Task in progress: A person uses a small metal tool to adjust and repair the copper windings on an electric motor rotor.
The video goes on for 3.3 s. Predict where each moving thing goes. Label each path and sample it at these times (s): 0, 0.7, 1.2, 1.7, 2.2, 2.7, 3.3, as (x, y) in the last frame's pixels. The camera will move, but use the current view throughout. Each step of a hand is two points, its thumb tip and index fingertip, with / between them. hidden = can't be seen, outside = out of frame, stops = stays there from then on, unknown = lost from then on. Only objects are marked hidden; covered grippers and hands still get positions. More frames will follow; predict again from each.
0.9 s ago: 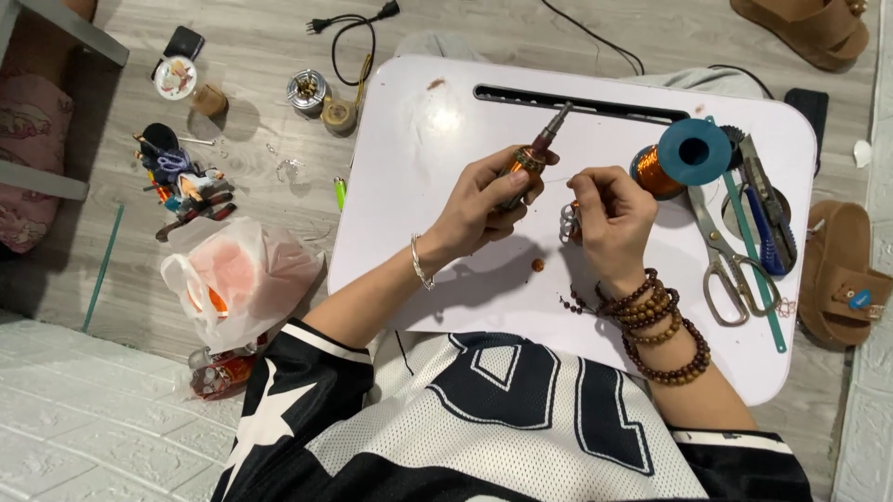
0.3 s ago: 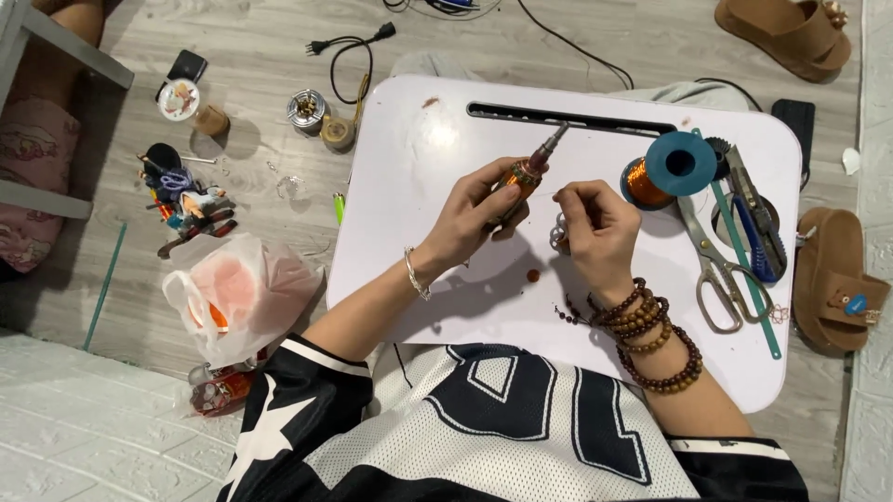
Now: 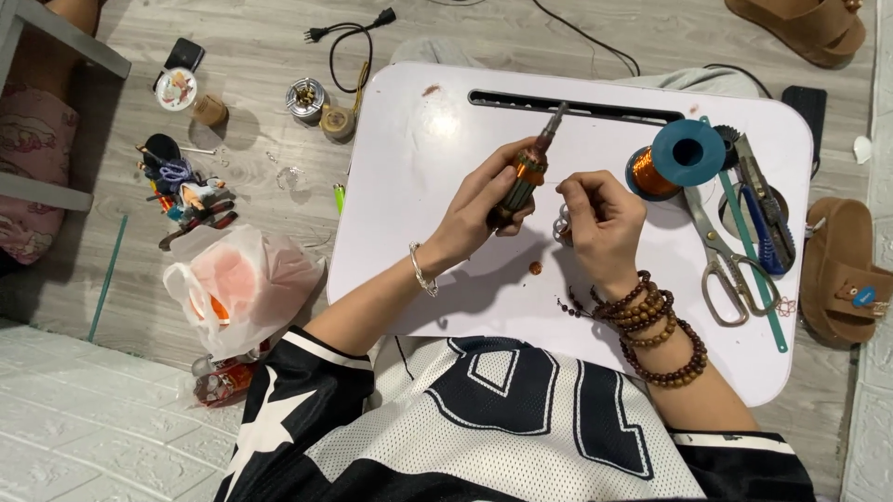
left hand: (507, 167)/(538, 138) (516, 180)/(546, 153) (525, 188)/(548, 161) (525, 185)/(549, 153) (529, 192)/(550, 167) (525, 175)/(551, 174) (524, 180)/(552, 153)
right hand: (566, 178)/(557, 189) (560, 184)/(552, 198) (557, 185)/(551, 199) (553, 185)/(546, 198) stops

